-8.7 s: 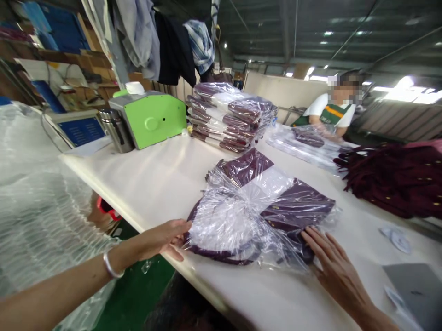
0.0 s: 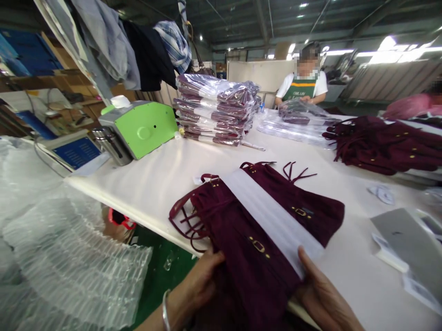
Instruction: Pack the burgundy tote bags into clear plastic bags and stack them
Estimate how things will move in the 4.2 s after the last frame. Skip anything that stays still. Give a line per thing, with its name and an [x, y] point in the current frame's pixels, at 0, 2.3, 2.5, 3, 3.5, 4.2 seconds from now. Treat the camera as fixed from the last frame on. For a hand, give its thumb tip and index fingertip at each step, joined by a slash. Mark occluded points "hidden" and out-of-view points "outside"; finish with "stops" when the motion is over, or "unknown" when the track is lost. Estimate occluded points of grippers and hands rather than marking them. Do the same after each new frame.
burgundy tote with white band: [266, 225] [258, 174] [260, 191] [260, 190] [262, 187] [261, 183]
left hand: [234, 255]/[238, 243] [210, 200]/[222, 204] [212, 277]/[213, 276] [273, 274]/[269, 267] [303, 253]/[301, 255] [279, 203]/[282, 210]
right hand: [298, 247]/[284, 242] [331, 178]/[332, 183] [346, 235]/[348, 238] [307, 258]/[302, 255] [296, 238]/[298, 239] [304, 212]/[299, 217]

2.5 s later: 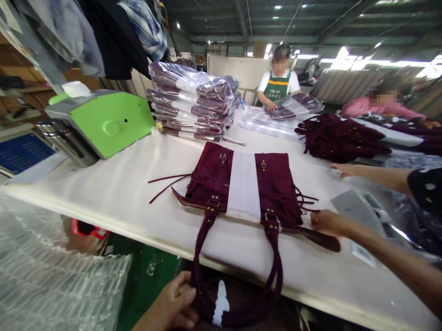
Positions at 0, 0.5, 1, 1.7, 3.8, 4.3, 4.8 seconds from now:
left hand: [196, 275]/[197, 272] [253, 261]/[251, 255] [279, 237]/[277, 239] [257, 193]/[260, 200] [256, 237]/[255, 241] [264, 240]/[262, 241] [229, 196]/[231, 191]
right hand: [313, 216]/[315, 219] [283, 241]/[278, 239] [274, 224]/[276, 224] [279, 200]/[275, 205] [399, 293]/[389, 276] [424, 315]/[404, 308] [282, 191]/[278, 194]

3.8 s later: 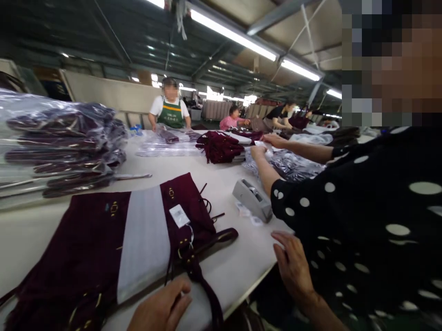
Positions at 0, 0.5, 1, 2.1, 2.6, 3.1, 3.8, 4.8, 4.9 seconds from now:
burgundy tote with white band: [142, 241] [142, 241] [142, 241] [148, 239] [148, 243] [149, 240] [150, 232] [137, 243] [136, 244]
left hand: [182, 297]/[185, 302] [190, 294]/[191, 294] [130, 272]/[132, 262] [74, 246]/[66, 248] [77, 243]/[82, 246] [77, 255]/[81, 246] [99, 231]/[109, 221] unknown
right hand: [273, 244]/[267, 236] [285, 245]/[280, 246] [191, 220]/[190, 224] [178, 221]/[180, 221] [180, 222]/[183, 223] [87, 209]/[97, 195] [85, 202]/[80, 202] [57, 194]/[67, 187] [55, 197]/[65, 191]

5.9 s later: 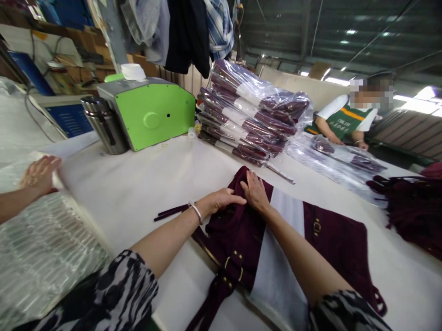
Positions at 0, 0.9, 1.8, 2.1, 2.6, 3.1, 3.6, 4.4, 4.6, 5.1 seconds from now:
burgundy tote with white band: [283, 253] [293, 255] [320, 278] outside outside outside outside outside outside [347, 310]
left hand: [247, 204]/[244, 202] [251, 182]/[248, 172] [281, 180]/[268, 178] [371, 281]/[342, 263] [361, 269]/[355, 252] [367, 317]/[371, 304] [382, 303]/[379, 306] [371, 297]/[386, 313] [374, 324]/outside outside
right hand: [242, 183]/[246, 172] [263, 185]/[258, 177] [413, 278]/[409, 280] [386, 264]/[387, 266] [372, 242]/[357, 250] unknown

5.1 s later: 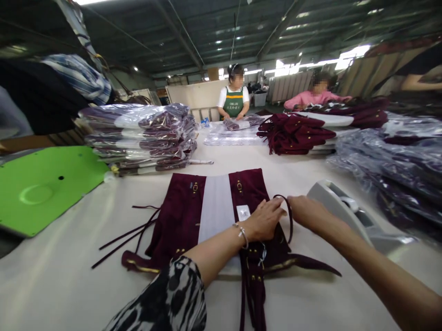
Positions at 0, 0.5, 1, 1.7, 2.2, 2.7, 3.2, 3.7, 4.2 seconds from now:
burgundy tote with white band: [218, 221] [212, 222] [212, 220] [213, 232] stops
left hand: [272, 224]/[285, 214] [189, 176]/[192, 177] [186, 182]/[189, 184] [190, 184]/[189, 177] [182, 194]/[189, 191] [181, 186]/[182, 181] [231, 186]/[229, 180] [230, 192]/[228, 180] [230, 191]/[227, 181]

